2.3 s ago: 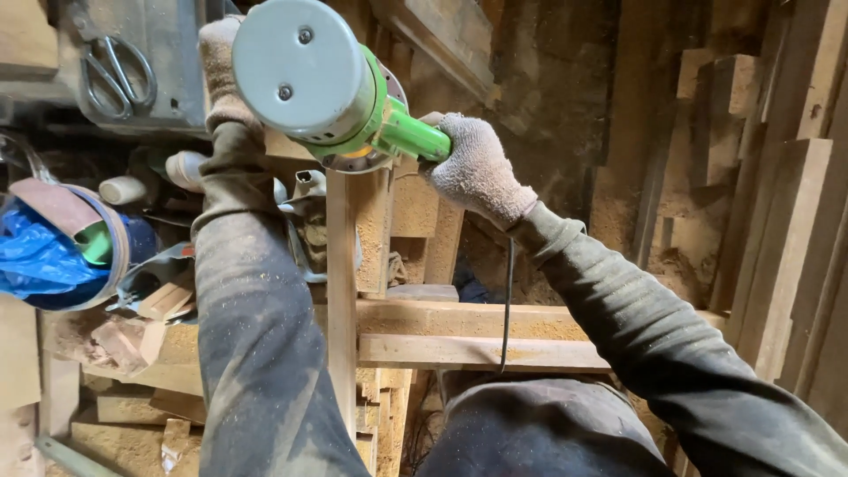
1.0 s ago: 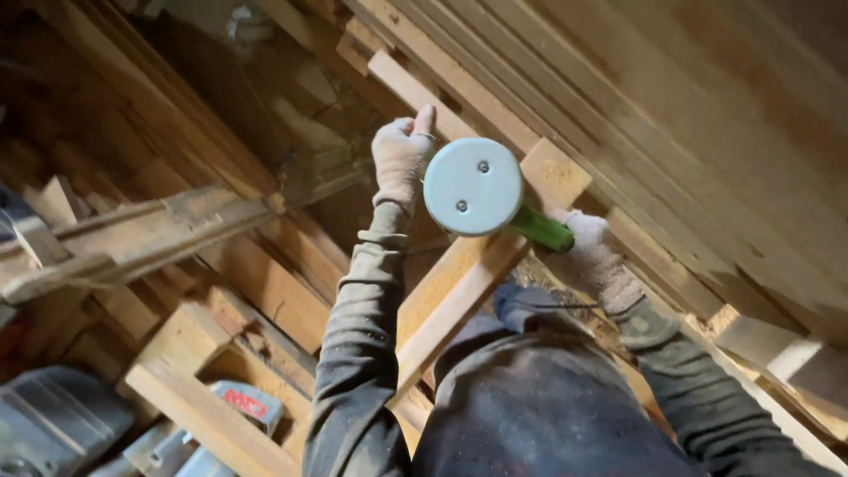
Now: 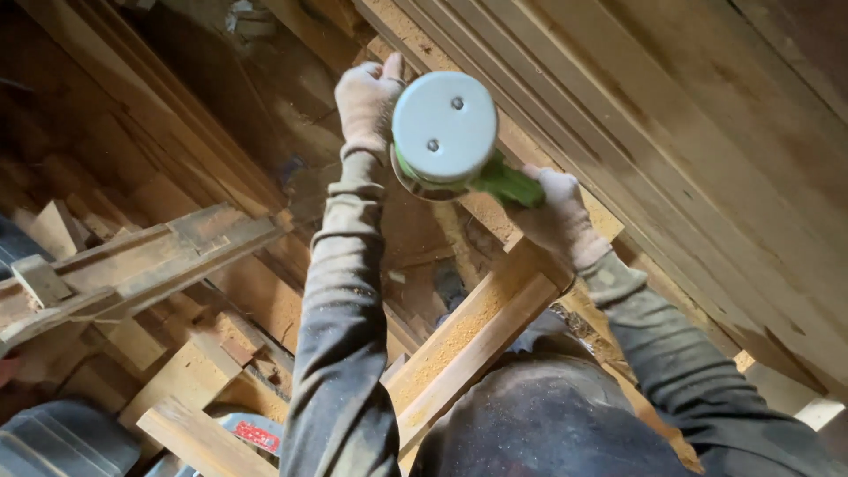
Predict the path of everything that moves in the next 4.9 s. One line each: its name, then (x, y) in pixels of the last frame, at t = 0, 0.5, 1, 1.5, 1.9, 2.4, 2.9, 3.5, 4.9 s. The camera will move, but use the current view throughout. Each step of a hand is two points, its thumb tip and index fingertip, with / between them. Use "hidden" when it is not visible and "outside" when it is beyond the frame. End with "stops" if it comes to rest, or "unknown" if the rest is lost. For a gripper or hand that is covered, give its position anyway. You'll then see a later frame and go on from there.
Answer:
green and grey electric router: (448, 140) (412, 102) (413, 103) (421, 117) (442, 134) (470, 159) (506, 190) (545, 224) (405, 87)
left hand: (400, 60)/(393, 95) (368, 20)/(351, 60) (369, 23)/(350, 61) (378, 36)/(361, 73) (395, 51)/(389, 87) (420, 76)/(410, 111) (454, 105)/(440, 138) (488, 137)/(477, 162) (356, 4)/(337, 45)
right hand: (495, 193)/(507, 190) (468, 168)/(477, 144) (475, 171)/(479, 150) (486, 176)/(492, 168) (499, 190)/(503, 181) (523, 213)/(520, 193) (547, 244)/(549, 222) (578, 278)/(588, 257) (450, 147)/(467, 143)

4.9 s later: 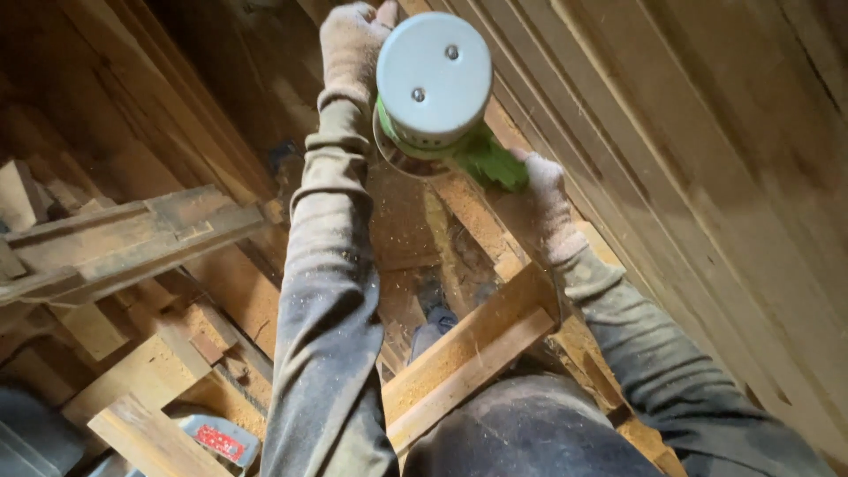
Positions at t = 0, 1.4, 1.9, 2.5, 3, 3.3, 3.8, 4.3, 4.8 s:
green and grey electric router: (435, 98) (570, 262) (562, 243) (452, 101) (454, 103) (496, 150) (581, 269) (516, 176) (449, 93)
left hand: outside/(366, 40) (527, 168)/(508, 187) (517, 156)/(499, 177) (394, 13)/(382, 55) (396, 13)/(383, 55) (438, 65)/(432, 105) (529, 176)/(511, 199) (455, 95)/(452, 137) (390, 2)/(389, 40)
right hand: (475, 170)/(492, 167) (579, 321)/(598, 303) (573, 305)/(591, 288) (511, 174)/(510, 172) (508, 177)/(514, 169) (524, 221)/(537, 214) (606, 302)/(618, 289) (550, 239)/(559, 233) (499, 171)/(507, 159)

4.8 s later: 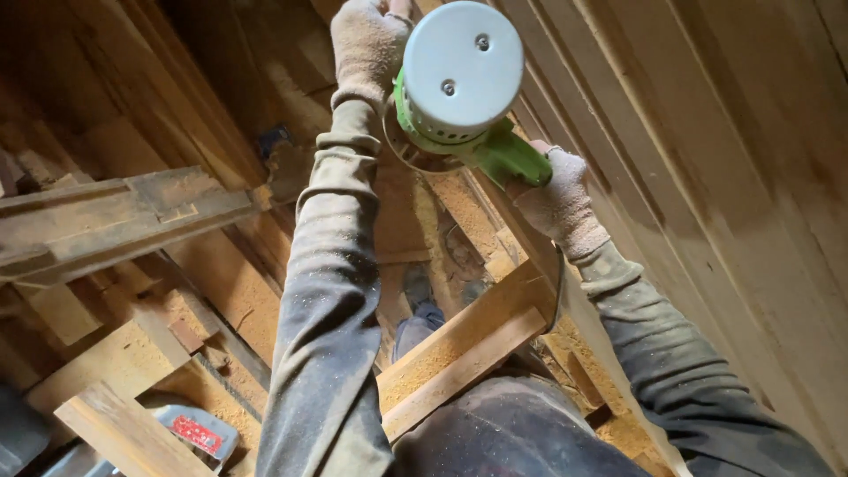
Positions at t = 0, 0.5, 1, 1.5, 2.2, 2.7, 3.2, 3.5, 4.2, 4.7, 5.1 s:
green and grey electric router: (457, 90) (457, 85) (477, 129) (537, 255) (562, 260) (580, 281) (589, 295) (597, 307) (610, 339) (621, 364) (631, 387)
left hand: outside/(399, 31) outside/(382, 35) (426, 31)/(416, 73) (499, 155)/(480, 180) (525, 161)/(503, 184) (547, 184)/(522, 213) (567, 209)/(542, 225) (578, 223)/(553, 237) (597, 252)/(571, 264) (616, 280)/(591, 290) (630, 299)/(601, 307)
right hand: (503, 173)/(511, 161) (508, 175)/(510, 158) (509, 199)/(521, 203) (558, 306)/(565, 292) (579, 321)/(599, 303) (594, 340)/(607, 322) (601, 356)/(614, 338) (606, 367)/(619, 349) (618, 393)/(632, 377) (630, 417)/(638, 400) (645, 445)/(652, 422)

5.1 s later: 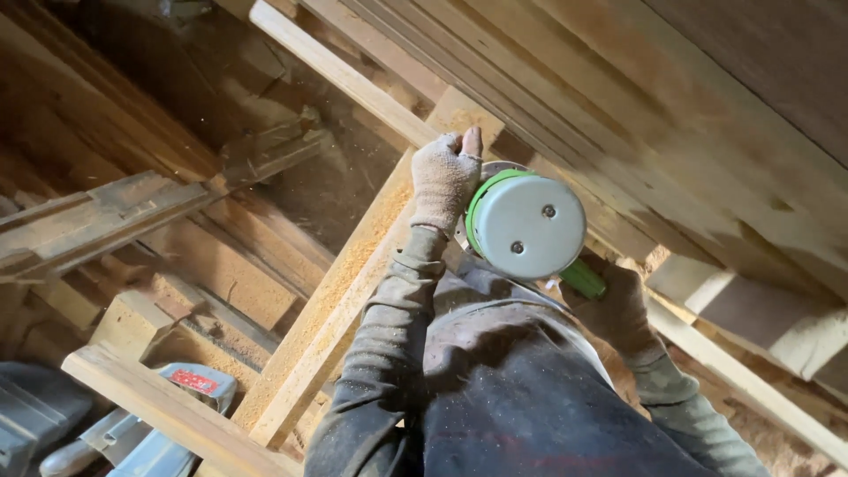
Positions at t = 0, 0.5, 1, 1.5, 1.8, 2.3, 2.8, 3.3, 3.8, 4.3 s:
green and grey electric router: (525, 227) (533, 243) (545, 227) (560, 241) (576, 255) (598, 275) (618, 290) (635, 302) (629, 297) (483, 163)
left hand: (478, 132)/(467, 155) (520, 138)/(500, 159) (557, 120)/(528, 140) (593, 140)/(563, 153) (615, 151)/(578, 164) (645, 172)/(602, 185) (660, 192)/(627, 201) (678, 212)/(653, 216) (665, 196)/(629, 205) (513, 74)/(495, 85)
right hand: (565, 284)/(570, 260) (559, 308)/(569, 289) (573, 307)/(587, 300) (563, 325)/(581, 312) (577, 338)/(598, 317) (590, 352)/(616, 330) (603, 362)/(631, 342) (617, 376)/(642, 356) (613, 366)/(627, 353) (512, 267)/(518, 272)

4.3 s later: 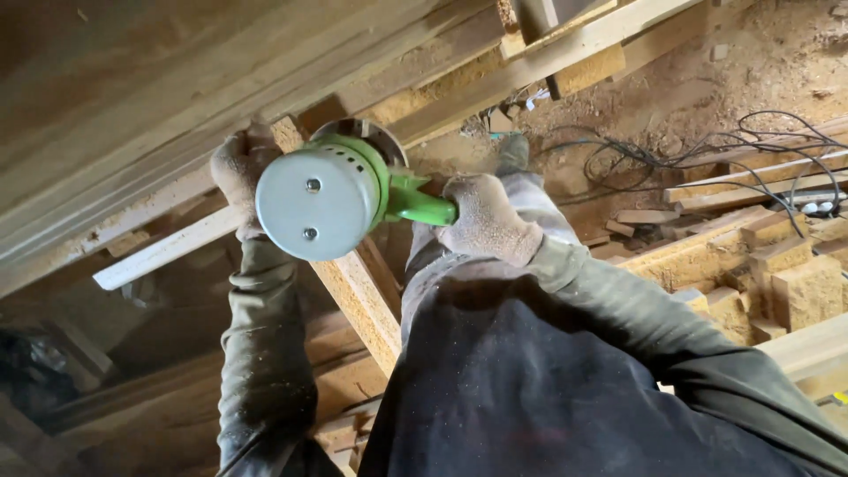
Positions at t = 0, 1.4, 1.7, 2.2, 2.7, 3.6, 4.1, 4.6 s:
green and grey electric router: (334, 193) (686, 205) (691, 235) (646, 244) (650, 228) (749, 192) (724, 155) (669, 106)
left hand: (268, 125)/(277, 139) (118, 273)/(129, 276) (85, 293)/(102, 289) (112, 247)/(132, 245) (176, 243)/(207, 249) (664, 125)/(670, 115) (768, 36)/(722, 46) outside
right hand: (436, 217)/(445, 212) (690, 259)/(688, 257) (690, 269)/(700, 267) (639, 276)/(650, 274) (655, 260)/(655, 257) (696, 279)/(721, 265) (705, 257)/(743, 223) (678, 211)/(698, 168)

